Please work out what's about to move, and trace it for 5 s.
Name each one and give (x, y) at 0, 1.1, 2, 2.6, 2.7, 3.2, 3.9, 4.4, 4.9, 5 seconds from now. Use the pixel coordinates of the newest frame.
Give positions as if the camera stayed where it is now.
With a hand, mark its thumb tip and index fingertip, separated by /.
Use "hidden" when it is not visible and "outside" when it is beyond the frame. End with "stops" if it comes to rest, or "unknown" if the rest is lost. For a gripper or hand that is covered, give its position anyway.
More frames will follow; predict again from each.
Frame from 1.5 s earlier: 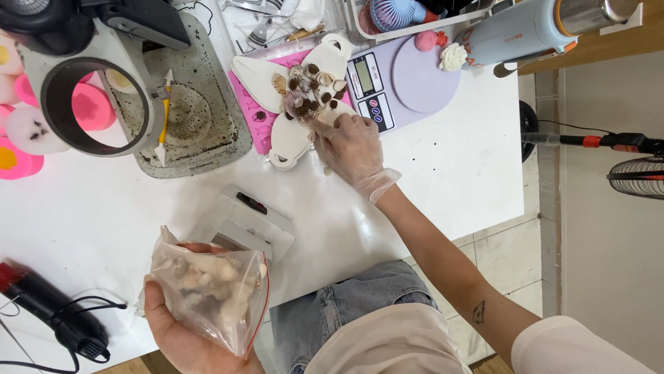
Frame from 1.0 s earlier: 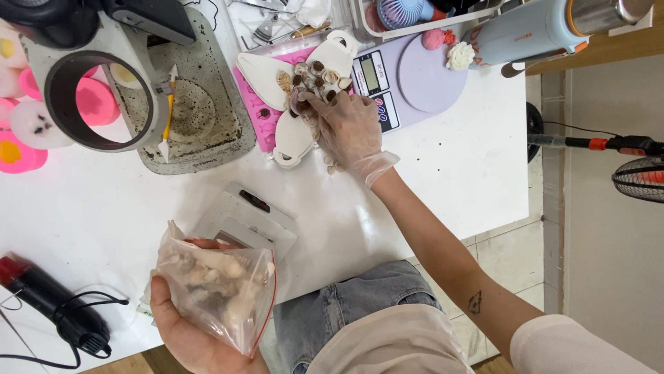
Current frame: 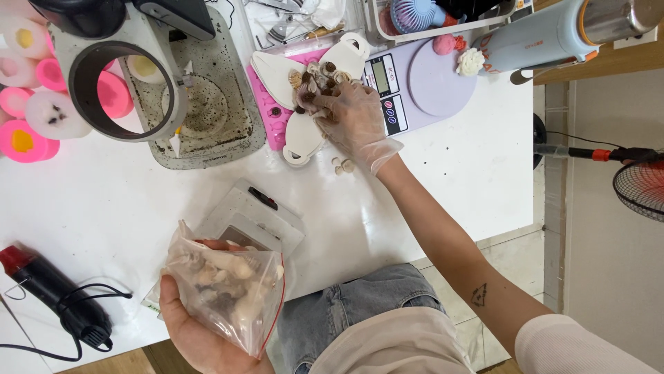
clear zip bag of seashells: (226, 286) (230, 285) (234, 284) (232, 286) (231, 287) (225, 289) (185, 347) (191, 348) stops
left hand: (167, 281)/(194, 241) (170, 283)/(200, 241) (171, 282)/(203, 240) (169, 285)/(202, 243) (168, 286)/(199, 243) (160, 294)/(189, 248) (116, 362)/(139, 311) (124, 363)/(141, 311) (127, 365)/(149, 310) (128, 364)/(151, 309)
right hand: (318, 119)/(316, 99) (314, 115)/(319, 103) (313, 110)/(312, 97) (314, 102)/(313, 94) (310, 105)/(311, 95) (310, 103)/(311, 91) (317, 92)/(318, 84) (310, 91)/(305, 79) (302, 89)/(295, 78) (302, 90)/(295, 78)

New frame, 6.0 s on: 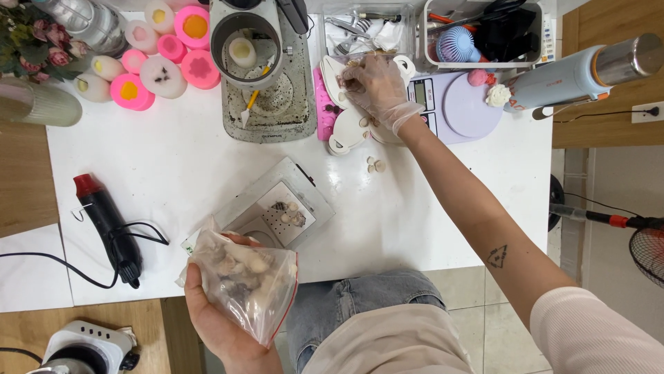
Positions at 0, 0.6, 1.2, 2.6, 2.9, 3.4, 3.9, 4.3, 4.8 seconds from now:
clear zip bag of seashells: (244, 277) (244, 273) (243, 276) (245, 274) (245, 275) (233, 284) (208, 304) (188, 313) (125, 349)
tiny seashell: hidden hidden hidden hidden (355, 82) (308, 183) (302, 189) hidden hidden
left hand: (193, 270)/(220, 236) (194, 270)/(220, 235) (194, 268)/(221, 237) (198, 267)/(225, 234) (197, 268)/(223, 234) (176, 283)/(206, 246) (148, 308)/(180, 264) (115, 321)/(145, 271) outside/(52, 287)
right hand: (352, 91)/(348, 79) (347, 85)/(347, 74) (351, 86)/(354, 76) (359, 94)/(365, 81) (362, 91)/(365, 82) (313, 187)/(314, 177) (309, 194)/(304, 183) (306, 198)/(302, 184) (258, 349)/(245, 331)

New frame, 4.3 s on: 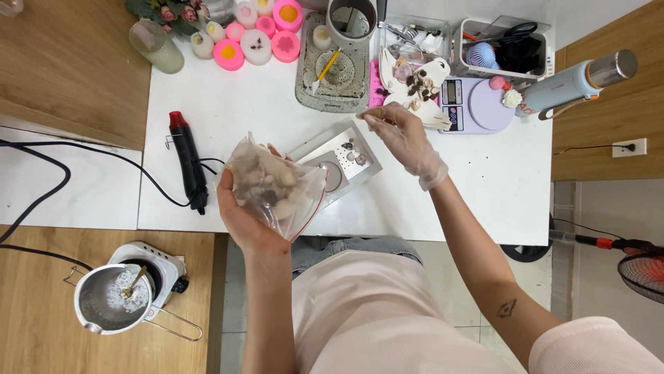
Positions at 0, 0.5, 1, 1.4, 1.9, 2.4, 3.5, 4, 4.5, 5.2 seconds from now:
clear zip bag of seashells: (273, 187) (260, 155) (302, 154) (313, 151) (321, 152) (325, 157) (330, 164) (318, 159) (250, 147) (252, 151)
tiny pale seashell: hidden hidden hidden hidden hidden hidden hidden (371, 153) (352, 129) hidden
left hand: (226, 173)/(250, 147) (198, 157)/(217, 110) (229, 155)/(259, 108) (253, 142)/(289, 102) (271, 147)/(297, 98) (278, 148)/(303, 101) (287, 145)/(314, 111) (274, 141)/(291, 108) (201, 139)/(216, 100) (203, 145)/(218, 105)
right hand: (368, 122)/(362, 119) (351, 169)/(341, 161) (356, 166)/(355, 139) (356, 166)/(358, 128) (375, 156)/(386, 142) (380, 168)/(380, 154) (368, 173)/(367, 149) (369, 163)/(371, 149) (358, 127)/(359, 122) (363, 111)/(360, 107)

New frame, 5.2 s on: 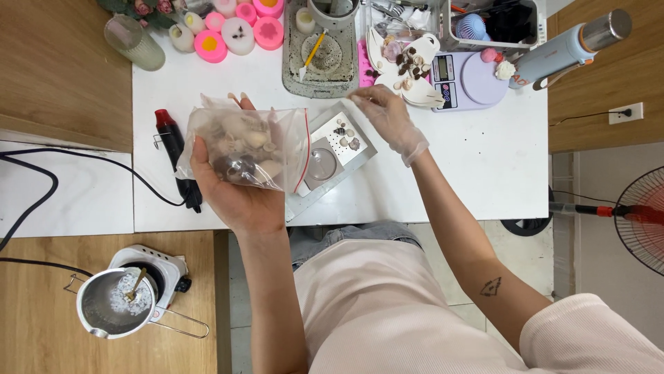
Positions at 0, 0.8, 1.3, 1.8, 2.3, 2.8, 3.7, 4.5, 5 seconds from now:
clear zip bag of seashells: (247, 146) (327, 104) (339, 89) (317, 64) (316, 69) (316, 72) (330, 65) (329, 85) (331, 107)
left hand: (196, 143)/(209, 102) (215, 143)/(265, 37) (203, 131)/(256, 9) (167, 120)/outside (180, 127)/(241, 5) (190, 118)/(241, 5) (276, 62)/(306, 8) (244, 92)/(270, 2) (250, 103)/(297, 26)
right hand: (356, 100)/(353, 96) (421, 128)/(432, 113) (415, 104)/(402, 49) (381, 82)/(372, 22) (391, 99)/(366, 41) (367, 94)/(345, 54) (344, 94)/(330, 77) (364, 122)/(336, 74) (356, 135)/(346, 108)

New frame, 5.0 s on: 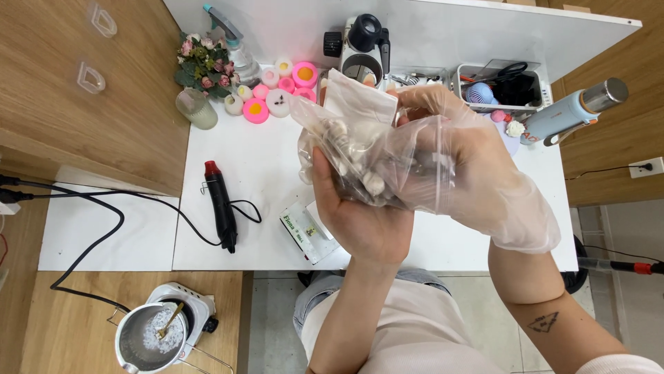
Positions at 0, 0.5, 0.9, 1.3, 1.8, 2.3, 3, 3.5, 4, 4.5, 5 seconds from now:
clear zip bag of seashells: (371, 153) (357, 144) (348, 143) (349, 141) (361, 146) (364, 147) (366, 148) (368, 147) (370, 141) (389, 133) (416, 146)
left hand: (311, 151)/(346, 98) (312, 149)/(329, 105) (281, 162)/(303, 110) (270, 164)/(306, 103) (281, 158)/(321, 104) (282, 160)/(323, 108) (301, 154)/(329, 110) (301, 154)/(329, 108) (303, 147)/(335, 101) (354, 135)/(372, 104) (355, 146)/(388, 112)
right hand: (391, 173)/(384, 153) (374, 174)/(357, 141) (386, 155)/(364, 134) (387, 149)/(364, 140) (408, 159)/(378, 144) (401, 160)/(381, 163) (386, 171)/(379, 147) (393, 168)/(388, 143) (401, 153)/(382, 122) (421, 140)/(402, 113) (453, 158)/(436, 132)

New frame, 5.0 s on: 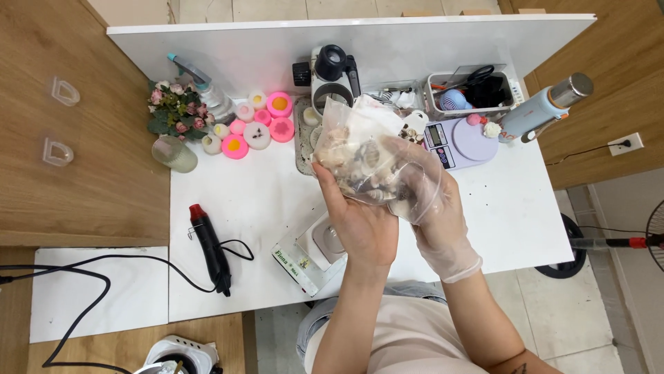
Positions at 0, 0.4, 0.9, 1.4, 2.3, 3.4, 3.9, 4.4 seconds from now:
clear zip bag of seashells: (373, 163) (387, 162) (396, 155) (402, 161) (378, 164) (348, 176) (329, 183) (333, 200)
left hand: (313, 170)/(344, 132) (327, 164)/(361, 127) (331, 159)/(372, 121) (334, 164)/(377, 127) (319, 193)/(355, 144) (284, 188)/(299, 136) (266, 197)/(305, 151) (287, 192)/(319, 163)
right hand: (409, 171)/(392, 146) (421, 171)/(407, 145) (439, 163)/(413, 140) (439, 168)/(420, 144) (421, 167)/(393, 147) (391, 177)/(371, 160) (369, 183)/(355, 160) (366, 208)/(346, 185)

